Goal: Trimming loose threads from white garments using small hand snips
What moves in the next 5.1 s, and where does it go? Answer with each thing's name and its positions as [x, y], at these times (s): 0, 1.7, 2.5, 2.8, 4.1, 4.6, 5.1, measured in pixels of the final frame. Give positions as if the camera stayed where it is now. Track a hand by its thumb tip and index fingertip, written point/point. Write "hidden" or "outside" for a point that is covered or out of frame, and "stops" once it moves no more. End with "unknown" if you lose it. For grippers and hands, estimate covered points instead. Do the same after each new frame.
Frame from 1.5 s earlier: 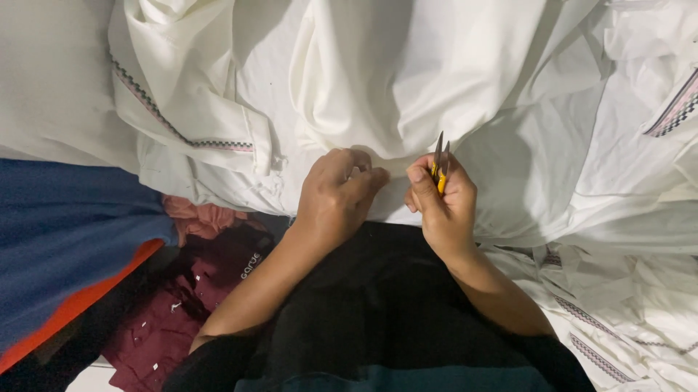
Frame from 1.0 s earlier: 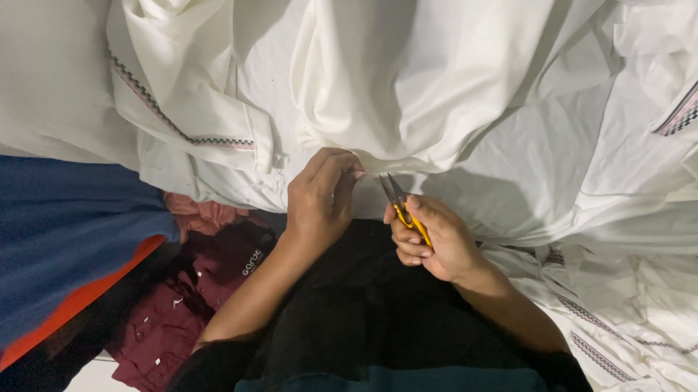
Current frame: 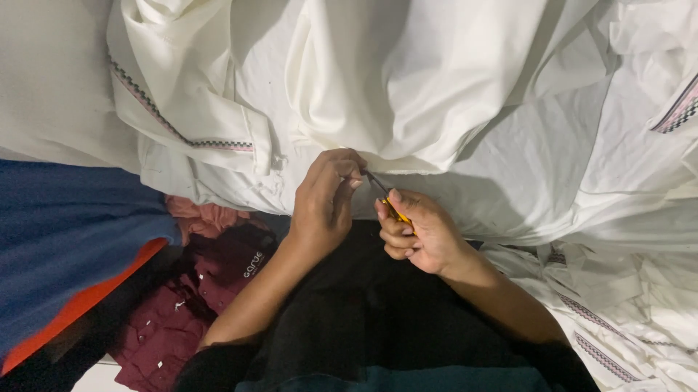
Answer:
yellow-handled thread snips: [387, 200] hidden [438, 146] [398, 173] [393, 202] [403, 186] [387, 192]
left hand: [358, 172]/[361, 180] [353, 160]/[354, 150] [356, 165]/[350, 152] [351, 160]/[350, 151] [336, 168]/[346, 178] [301, 193]/[314, 207] [356, 181]/[353, 183]

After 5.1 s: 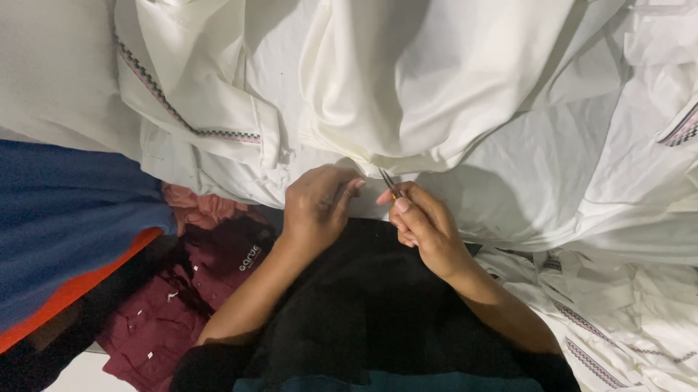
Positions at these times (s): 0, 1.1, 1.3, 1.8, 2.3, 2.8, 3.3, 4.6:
yellow-handled thread snips: [395, 192] [386, 200] [416, 183] [391, 210] [416, 199] [420, 201] [408, 204] [449, 192]
white garment: [414, 76] [414, 79] [414, 79] [417, 81] [419, 83] [420, 84] [421, 85] [449, 60]
left hand: [365, 178]/[362, 181] [351, 199]/[347, 206] [357, 187]/[353, 183] [359, 170]/[361, 172] [353, 170]/[353, 165] [361, 173]/[353, 168] [366, 175]/[354, 170] [339, 162]/[339, 122]
right hand: [399, 199]/[381, 200] [396, 199]/[381, 212] [412, 193]/[403, 183] [391, 190]/[383, 188] [392, 184]/[399, 185] [398, 185]/[401, 185] [383, 186]/[389, 186] [433, 194]/[429, 202]

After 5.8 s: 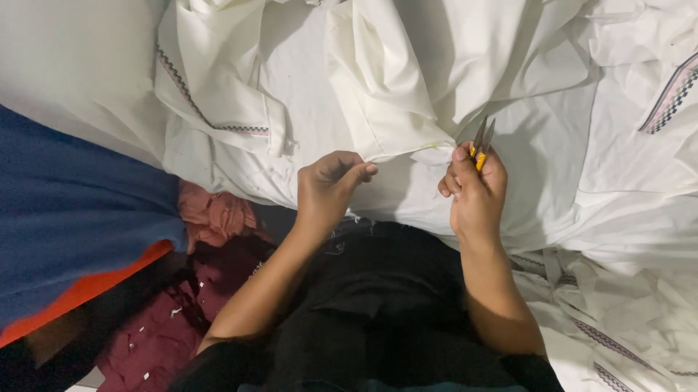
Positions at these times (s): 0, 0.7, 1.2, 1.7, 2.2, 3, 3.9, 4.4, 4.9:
yellow-handled thread snips: [480, 150] [404, 204] [385, 198] [377, 194] [375, 193] [433, 177] [440, 166] stops
white garment: [431, 63] [438, 53] [423, 47] [417, 46] [413, 46] [412, 60] [413, 63] stops
left hand: [379, 167]/[369, 168] [370, 162]/[384, 145] [350, 163]/[373, 145] [337, 167]/[364, 147] [332, 170]/[358, 144] [352, 169]/[335, 128] [328, 171]/[331, 143] [341, 170]/[343, 143] [342, 158]/[345, 166]
right hand: [461, 149]/[460, 152] [414, 198]/[386, 205] [394, 190]/[373, 207] [385, 186]/[373, 205] [382, 186]/[367, 206] [408, 177]/[418, 167] [423, 162]/[420, 162] [421, 167]/[418, 162] [427, 159]/[423, 166]

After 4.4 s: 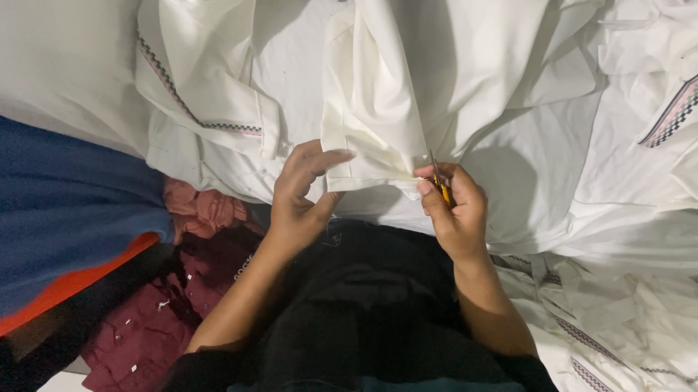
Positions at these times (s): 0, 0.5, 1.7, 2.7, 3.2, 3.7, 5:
yellow-handled thread snips: [441, 183] [444, 179] [433, 182] [431, 196] [395, 218] [395, 217] [421, 220]
white garment: [423, 76] [420, 79] [428, 78] [426, 82] [430, 85] [431, 86] [429, 93]
left hand: [340, 182]/[344, 157] [344, 178]/[347, 184] [348, 153]/[355, 161] [387, 176]/[386, 175] [380, 173]/[378, 177] [378, 174]/[377, 179] [379, 188]/[390, 187]
right hand: [424, 182]/[420, 176] [430, 175]/[425, 180] [411, 172]/[411, 176] [432, 196]/[408, 189] [406, 206]/[377, 218] [401, 205]/[380, 217] [433, 211]/[405, 220]

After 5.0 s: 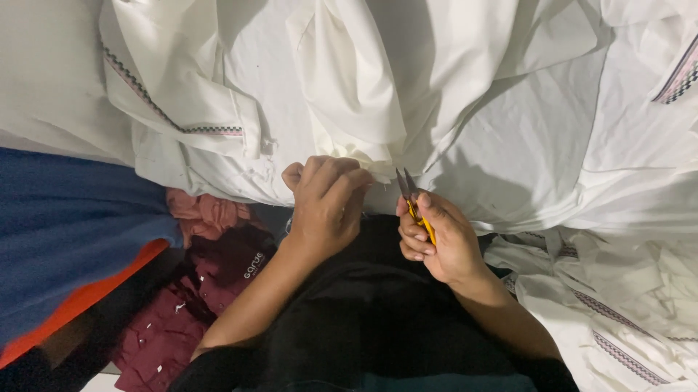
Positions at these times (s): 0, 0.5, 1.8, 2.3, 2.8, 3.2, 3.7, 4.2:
yellow-handled thread snips: [414, 207] [409, 212] [402, 216] [399, 212] [408, 193] [413, 206] [409, 193] [405, 190]
left hand: [364, 178]/[374, 177] [370, 173]/[375, 180] [353, 188]/[358, 192] [354, 188]/[359, 193] [355, 207]/[353, 202] [386, 179]/[383, 165] [384, 177]/[380, 172] [385, 175]/[382, 171]
right hand: [426, 197]/[398, 208] [420, 199]/[396, 218] [411, 204]/[393, 226] [406, 201]/[391, 222] [419, 198]/[399, 210] [421, 214]/[405, 222] [415, 204]/[411, 197] [407, 201]/[409, 194]

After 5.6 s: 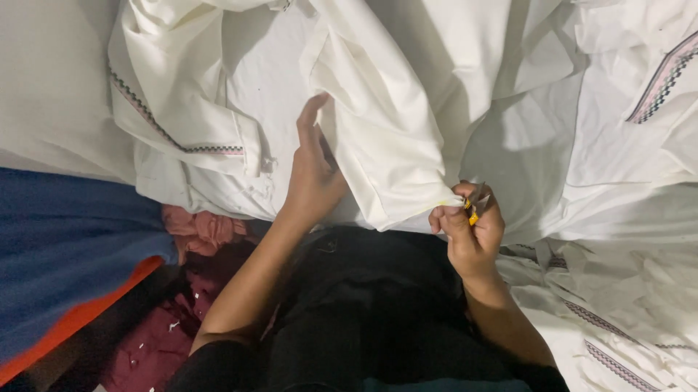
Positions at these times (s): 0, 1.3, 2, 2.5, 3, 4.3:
yellow-handled thread snips: [473, 205] [614, 108] outside [459, 112] [584, 168] [674, 159]
white garment: [406, 98] outside outside outside outside [393, 16]
left hand: [355, 158]/[326, 101] [387, 67]/[406, 56] [304, 6]/outside [364, 148]/[364, 139] [346, 66]/[320, 20] [279, 112]/[253, 93]
right hand: [456, 204]/[452, 199] [577, 114]/[594, 98] outside [437, 116]/[448, 116] [528, 151]/[555, 148] [645, 134]/[664, 150]

